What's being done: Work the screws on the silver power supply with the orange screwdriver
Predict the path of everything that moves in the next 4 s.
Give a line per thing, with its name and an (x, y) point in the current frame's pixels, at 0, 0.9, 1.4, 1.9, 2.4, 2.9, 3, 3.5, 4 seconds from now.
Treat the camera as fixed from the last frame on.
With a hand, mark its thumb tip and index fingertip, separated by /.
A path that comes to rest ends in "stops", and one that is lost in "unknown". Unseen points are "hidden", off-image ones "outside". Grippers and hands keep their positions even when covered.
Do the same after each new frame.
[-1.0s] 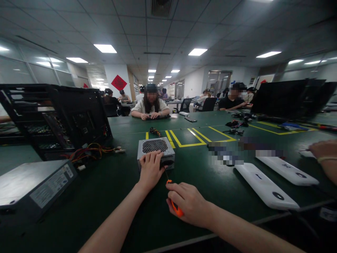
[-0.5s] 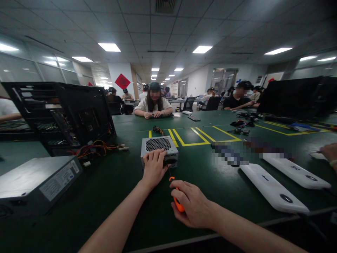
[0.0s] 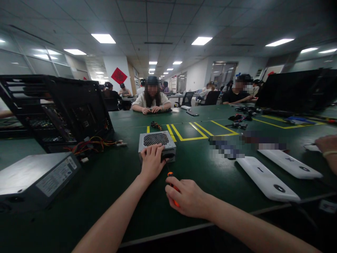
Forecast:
right hand: (170, 195)/(166, 190) (174, 191)/(171, 192) (176, 184)/(171, 175) (172, 178)/(172, 178) (170, 174)/(165, 176) (170, 174)/(166, 177) (169, 175)/(169, 177) (171, 175)/(167, 176) (172, 175)/(165, 177)

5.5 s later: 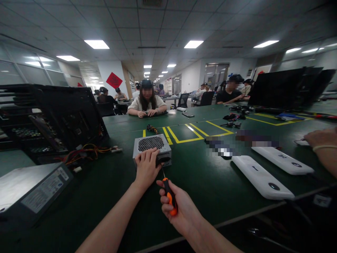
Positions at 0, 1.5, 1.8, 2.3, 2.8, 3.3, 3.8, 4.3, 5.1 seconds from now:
left hand: (161, 162)/(159, 151) (161, 165)/(161, 166) (161, 165)/(162, 162) (162, 162)/(161, 160) (161, 163)/(158, 158) (161, 162)/(158, 151) stops
right hand: (168, 180)/(162, 183) (170, 212)/(161, 193) (160, 217)/(159, 201) (175, 218)/(169, 202) (172, 222)/(164, 204) (170, 222)/(163, 204) (170, 223)/(162, 203) (170, 217)/(160, 202) (168, 194)/(163, 192)

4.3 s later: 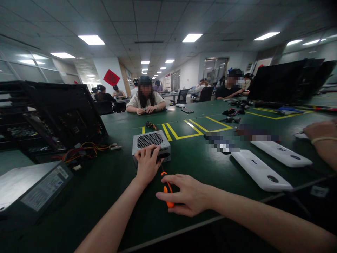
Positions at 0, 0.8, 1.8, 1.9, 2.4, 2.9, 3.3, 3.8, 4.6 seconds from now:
right hand: (171, 211)/(160, 197) (168, 189)/(163, 187) (164, 194)/(165, 180) (166, 192)/(167, 182) (163, 191)/(163, 186) (161, 213)/(156, 197) (165, 211)/(159, 193) (164, 214)/(163, 194) (161, 216)/(166, 197)

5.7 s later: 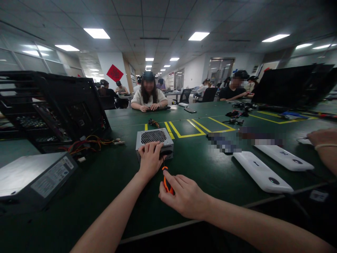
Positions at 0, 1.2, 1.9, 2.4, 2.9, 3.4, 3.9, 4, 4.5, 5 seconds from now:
orange and black screwdriver: (166, 175) (171, 175) (172, 175) (169, 177) (169, 176) (168, 179) (169, 178) (170, 178) (178, 178) (180, 176)
right hand: (166, 191)/(160, 186) (172, 182)/(171, 179) (172, 179)/(172, 178) (165, 170)/(167, 175) (169, 169)/(166, 172) (167, 171)/(167, 173) (168, 170)/(167, 172) (167, 171)/(168, 172) (177, 170)/(169, 172) (179, 170)/(172, 172)

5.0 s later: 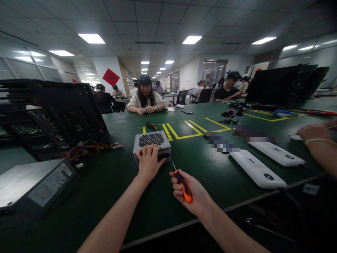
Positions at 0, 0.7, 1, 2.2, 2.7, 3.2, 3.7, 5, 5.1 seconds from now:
orange and black screwdriver: (179, 178) (182, 176) (181, 178) (179, 169) (180, 173) (179, 174) (176, 171) (177, 174) (179, 171)
right hand: (178, 171)/(172, 173) (178, 167)/(176, 173) (176, 166)/(174, 173) (184, 171)/(177, 171) (177, 174)/(178, 170) (180, 178)/(174, 178) (177, 174)/(173, 173) (173, 183)/(173, 180) (178, 176)/(176, 170)

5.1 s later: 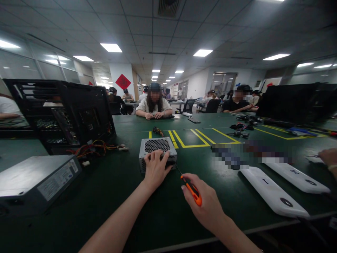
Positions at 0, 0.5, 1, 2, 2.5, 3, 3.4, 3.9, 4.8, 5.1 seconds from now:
left hand: (169, 165)/(169, 152) (170, 165)/(170, 153) (169, 165)/(169, 152) (169, 171)/(171, 168) stops
right hand: (184, 188)/(183, 180) (196, 196)/(194, 197) (178, 190)/(182, 183) (186, 192)/(185, 186) (186, 195)/(182, 192) (183, 196)/(179, 194) (186, 195)/(182, 191) (184, 196)/(179, 194) (185, 194)/(181, 191) (183, 193)/(181, 190)

